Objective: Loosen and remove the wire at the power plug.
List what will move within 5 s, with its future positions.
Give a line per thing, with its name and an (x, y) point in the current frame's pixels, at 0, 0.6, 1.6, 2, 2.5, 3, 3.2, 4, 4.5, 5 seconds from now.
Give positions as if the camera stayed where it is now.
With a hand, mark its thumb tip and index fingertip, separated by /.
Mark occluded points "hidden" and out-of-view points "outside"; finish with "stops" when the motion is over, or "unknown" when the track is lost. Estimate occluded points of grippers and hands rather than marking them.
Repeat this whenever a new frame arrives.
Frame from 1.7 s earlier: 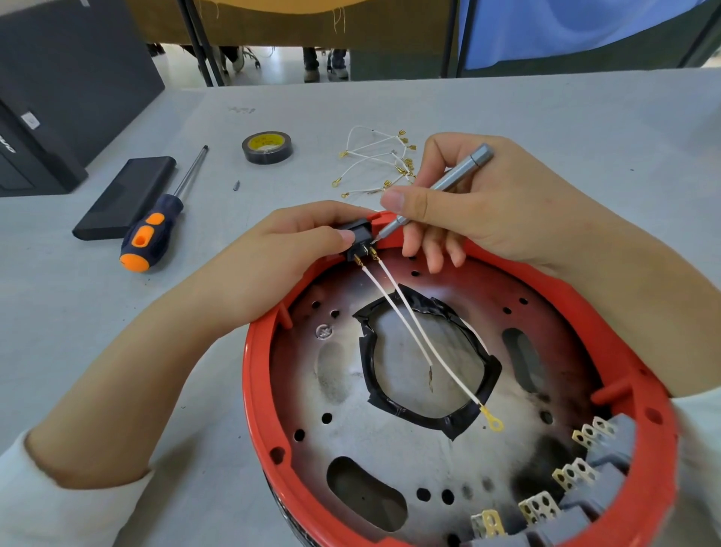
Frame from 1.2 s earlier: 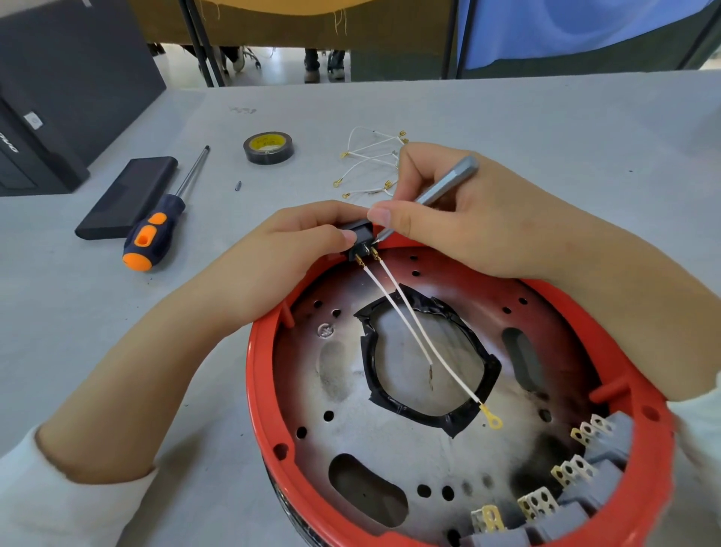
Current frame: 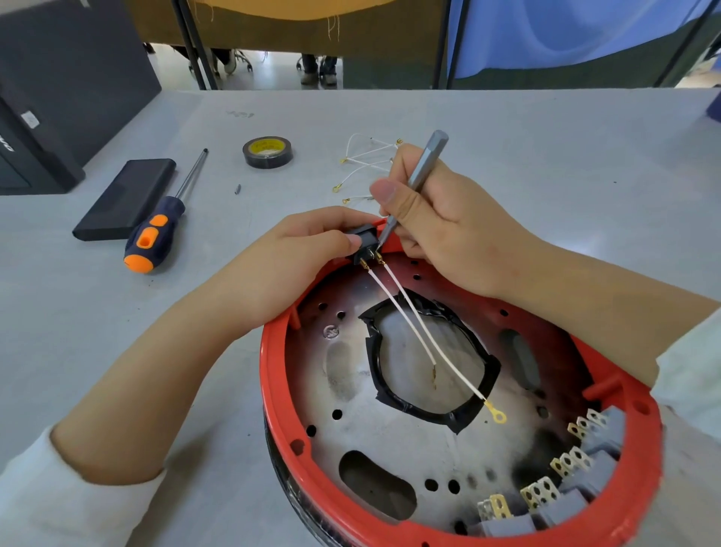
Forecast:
slim gray screwdriver: (413, 187) (395, 180) (406, 189) (385, 181) (379, 181) (366, 184) (363, 188) (467, 268) (444, 292) (504, 216)
long white wire with ring terminal: (431, 342) (431, 342) (431, 342) (431, 342) (431, 342) (431, 342) (431, 342) (431, 342) (456, 393) (555, 318)
right hand: (370, 178)/(398, 204) (360, 164)/(385, 197) (366, 176)/(404, 205) (344, 175)/(385, 194) (330, 134)/(372, 196) (326, 146)/(357, 202) (322, 155)/(360, 208) (406, 284)/(413, 292) (385, 328)/(405, 312) (439, 257)/(465, 243)

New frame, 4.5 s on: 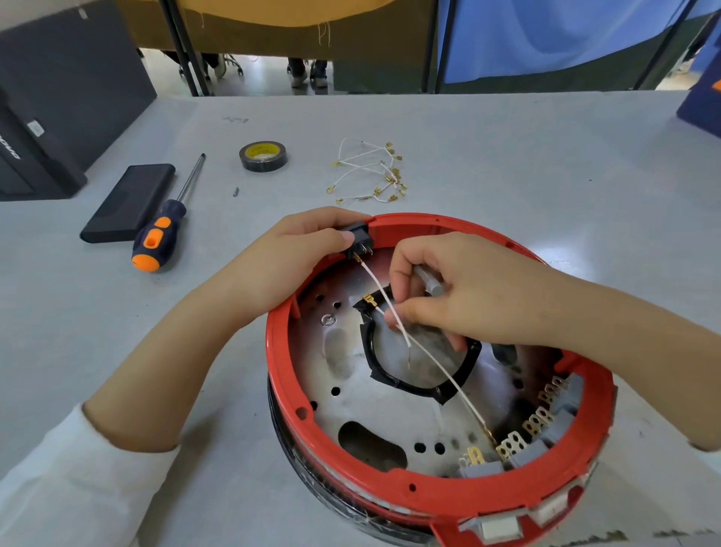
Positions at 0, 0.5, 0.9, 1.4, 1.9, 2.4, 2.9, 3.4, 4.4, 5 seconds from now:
round heating plate with red housing: (439, 372) (437, 368) (440, 357) (440, 354) (440, 359) (444, 360) (447, 362) stops
slim gray screwdriver: (429, 281) (478, 211) (432, 152) (419, 146) (417, 143) (401, 196) (393, 199) (392, 202) (362, 219) (379, 215)
long white wire with ring terminal: (439, 367) (516, 299) (392, 211) (383, 194) hidden hidden hidden hidden hidden hidden
black power plug socket: (359, 240) (359, 240) (359, 242) (360, 241) (359, 240) (357, 242) (355, 240) (355, 241) (348, 250) (355, 247)
left hand: (347, 240)/(380, 224) (348, 240)/(382, 225) (347, 242)/(381, 227) (348, 239)/(383, 224) (348, 239)/(381, 226) (345, 234)/(382, 223) (342, 228)/(380, 220) (343, 229)/(380, 225) (352, 225)/(363, 249) (345, 228)/(370, 238)
right hand: (377, 314)/(394, 299) (423, 248)/(445, 236) (388, 171)/(403, 161) (393, 167)/(388, 163) (403, 97)/(372, 150) (352, 172)/(394, 204) (351, 167)/(388, 205) (351, 164)/(365, 223) (317, 199)/(353, 238) (333, 183)/(362, 227)

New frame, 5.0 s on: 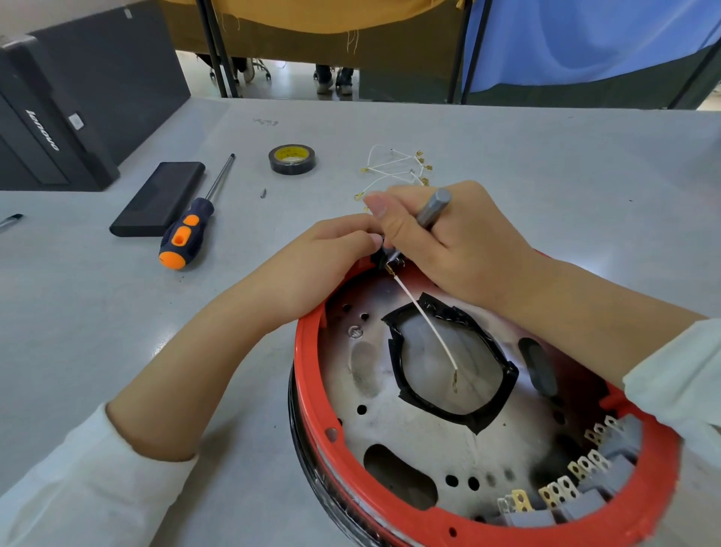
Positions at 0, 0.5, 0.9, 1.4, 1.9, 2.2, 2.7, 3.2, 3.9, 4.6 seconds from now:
slim gray screwdriver: (417, 226) (402, 201) (403, 194) (421, 210) (413, 211) (407, 205) (417, 206) (415, 200) (465, 226) (442, 304)
short white wire with brass terminals: (429, 321) (429, 321) (429, 321) (429, 321) (429, 321) (429, 321) (429, 321) (429, 321) (429, 321) (413, 349)
left hand: (377, 237)/(402, 248) (372, 241)/(410, 239) (374, 240)/(411, 239) (375, 241)/(412, 238) (374, 241)/(409, 237) (373, 243)/(411, 240) (373, 240)/(412, 238) (375, 239)/(414, 237) (377, 240)/(415, 240) (376, 238)/(416, 234)
right hand: (373, 190)/(396, 237) (358, 162)/(386, 233) (364, 153)/(387, 232) (377, 172)/(393, 237) (377, 177)/(392, 244) (368, 167)/(386, 242) (384, 165)/(394, 236) (380, 161)/(391, 235) (391, 230)/(380, 250) (413, 341)/(429, 332)

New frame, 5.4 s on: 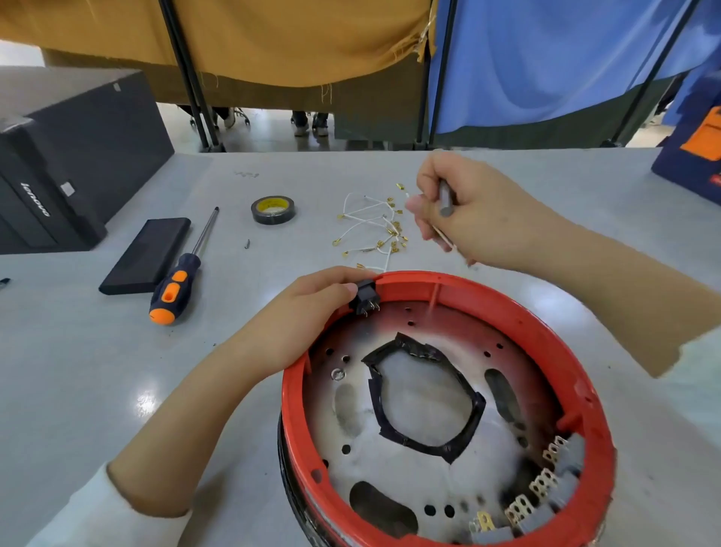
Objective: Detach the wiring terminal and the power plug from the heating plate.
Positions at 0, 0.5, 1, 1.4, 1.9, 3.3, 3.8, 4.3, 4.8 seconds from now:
round heating plate with red housing: (445, 412) (453, 406) (448, 410) (451, 411) (443, 410) (424, 411) (427, 414) stops
slim gray screwdriver: (445, 196) (397, 229) (446, 246) (442, 248) (435, 251) hidden hidden hidden hidden
short white wire with brass terminals: (433, 226) (381, 248) hidden hidden hidden hidden hidden hidden hidden
black power plug socket: (365, 297) (367, 298) (366, 297) (366, 297) (367, 299) (378, 288) (377, 288) (371, 287) (379, 284)
left hand: (350, 286)/(386, 279) (348, 289)/(385, 280) (350, 289)/(388, 280) (351, 287)/(387, 280) (363, 286)/(383, 276) (367, 296)/(370, 277) (358, 299)/(364, 271) (357, 298)/(363, 283) (363, 296)/(383, 267)
right hand: (408, 199)/(425, 200) (382, 259)/(389, 246) (429, 261)/(429, 263) (422, 262)/(422, 262) (382, 265)/(378, 256) (364, 311)/(380, 275) (363, 295)/(375, 269) (361, 291)/(371, 266) (392, 285)/(381, 268)

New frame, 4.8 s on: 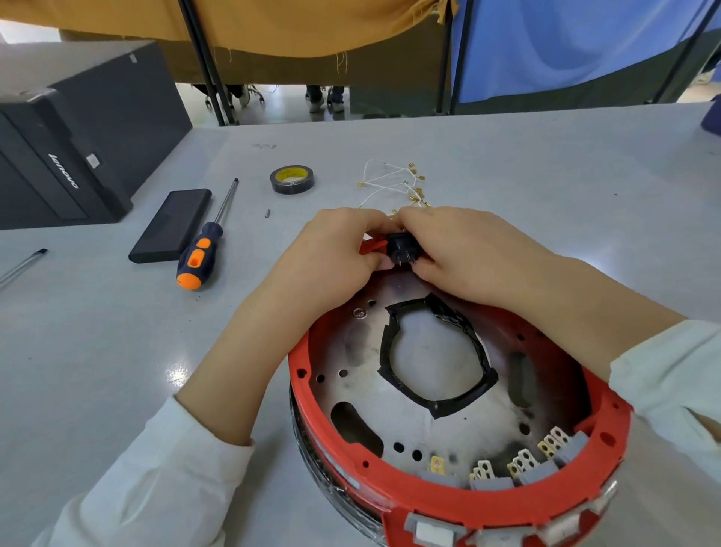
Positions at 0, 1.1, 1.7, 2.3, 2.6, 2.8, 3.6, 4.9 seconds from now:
black power plug socket: (402, 247) (401, 251) (393, 250) (402, 247) (398, 239) (423, 229) (412, 236) (402, 233)
left hand: (386, 259)/(406, 229) (382, 257)/(393, 238) (375, 258)/(386, 234) (389, 258)/(402, 230) (430, 245)/(405, 237) (426, 236)/(410, 237) (424, 237)/(400, 236) (420, 243)/(396, 239)
right hand: (416, 248)/(405, 231) (396, 259)/(374, 224) (388, 260)/(388, 224) (412, 258)/(425, 247) (411, 255)/(427, 244) (424, 252)/(431, 244) (423, 254)/(445, 251) (408, 250)/(411, 223)

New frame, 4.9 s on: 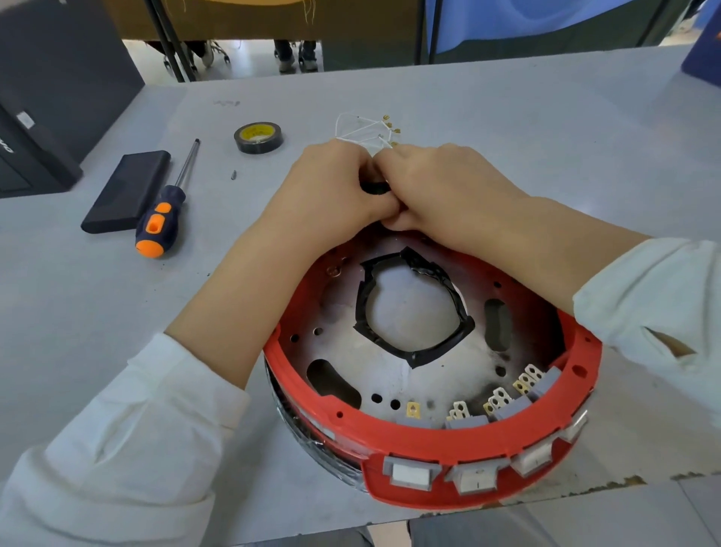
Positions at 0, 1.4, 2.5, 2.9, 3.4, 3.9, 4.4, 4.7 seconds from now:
round heating plate with red housing: (431, 333) (431, 329) (431, 332) (425, 333) (417, 333) (416, 334) (424, 330) (425, 324)
black power plug socket: (375, 185) (373, 173) (373, 132) (322, 124) (302, 188) (307, 176) (303, 168) (303, 168)
left hand: (394, 194)/(370, 193) (382, 186)/(369, 195) (385, 146)/(361, 110) (338, 135)/(324, 116) (314, 197)/(307, 178) (315, 183)/(306, 158) (378, 187)/(398, 170) (342, 188)/(356, 163)
right hand: (383, 204)/(385, 174) (372, 208)/(378, 170) (366, 159)/(372, 130) (361, 181)/(392, 186) (367, 182)/(392, 190) (367, 181)/(390, 188) (369, 172)/(397, 182) (436, 204)/(437, 183)

